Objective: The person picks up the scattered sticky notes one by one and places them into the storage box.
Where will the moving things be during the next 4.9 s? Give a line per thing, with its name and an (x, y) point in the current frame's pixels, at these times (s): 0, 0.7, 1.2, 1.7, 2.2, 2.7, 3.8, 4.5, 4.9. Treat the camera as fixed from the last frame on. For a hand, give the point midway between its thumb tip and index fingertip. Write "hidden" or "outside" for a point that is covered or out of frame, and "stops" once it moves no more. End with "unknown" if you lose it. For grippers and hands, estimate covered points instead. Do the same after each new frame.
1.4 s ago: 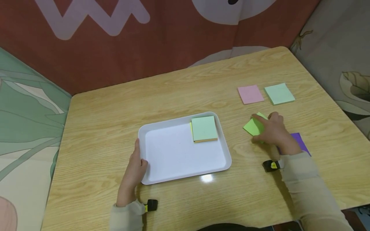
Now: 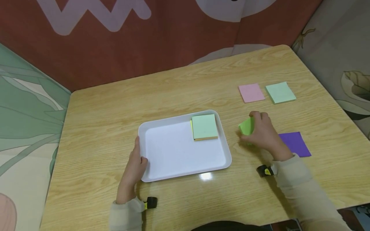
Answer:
lime green sticky note pad: (248, 128) (240, 128) (233, 130) (225, 133) (216, 139) (212, 143) (206, 153) (204, 156) (204, 157)
right hand: (248, 126) (240, 126) (231, 129) (224, 133) (215, 140) (210, 145) (203, 156) stops

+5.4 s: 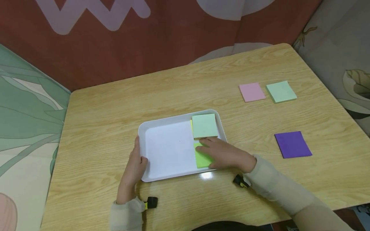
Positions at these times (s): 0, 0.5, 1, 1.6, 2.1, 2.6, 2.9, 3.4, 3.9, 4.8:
purple sticky note pad: (293, 144) (293, 144) (293, 144) (293, 144) (293, 144) (293, 144) (293, 144) (293, 144) (285, 143) (283, 142)
right hand: (205, 157) (208, 149) (222, 137) (231, 137) (242, 137) (255, 138) (263, 136) (278, 137) (285, 140) (285, 140)

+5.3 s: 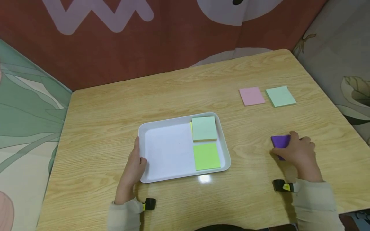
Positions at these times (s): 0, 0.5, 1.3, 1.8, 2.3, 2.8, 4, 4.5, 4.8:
purple sticky note pad: (282, 143) (281, 140) (280, 137) (276, 136) (270, 135) (264, 135) (243, 135) (235, 136) (230, 138)
right hand: (284, 142) (282, 140) (280, 136) (277, 135) (272, 133) (267, 133) (243, 133) (237, 135) (232, 137)

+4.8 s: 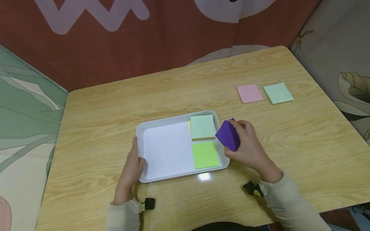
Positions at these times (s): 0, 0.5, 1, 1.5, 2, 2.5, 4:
purple sticky note pad: (228, 135) (220, 139) (212, 143) (209, 145) (206, 149) (205, 152) (208, 156)
right hand: (230, 135) (220, 139) (212, 143) (208, 146) (204, 151) (204, 155) (206, 143)

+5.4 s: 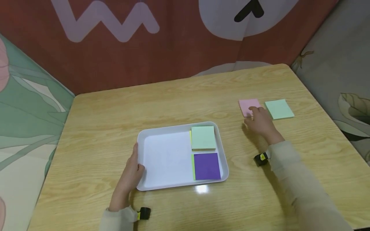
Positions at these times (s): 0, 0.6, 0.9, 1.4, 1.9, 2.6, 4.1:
pink sticky note pad: (250, 107) (249, 106) (248, 105) (247, 108) (250, 107) (245, 112) (233, 115)
right hand: (250, 113) (251, 112) (250, 111) (251, 113) (252, 112) (246, 112) (238, 116)

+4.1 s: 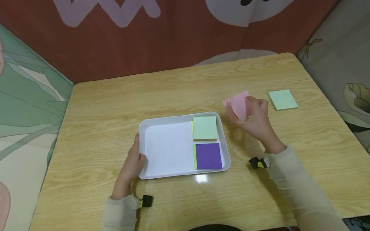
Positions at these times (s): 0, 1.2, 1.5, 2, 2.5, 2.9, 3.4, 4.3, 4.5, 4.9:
pink sticky note pad: (238, 107) (215, 128) (209, 137) (206, 149) (206, 154) (206, 155) (207, 157) (210, 157) stops
right hand: (242, 108) (223, 132) (217, 139) (210, 151) (209, 157) (210, 158) (211, 160) (215, 146) (217, 142) (230, 130)

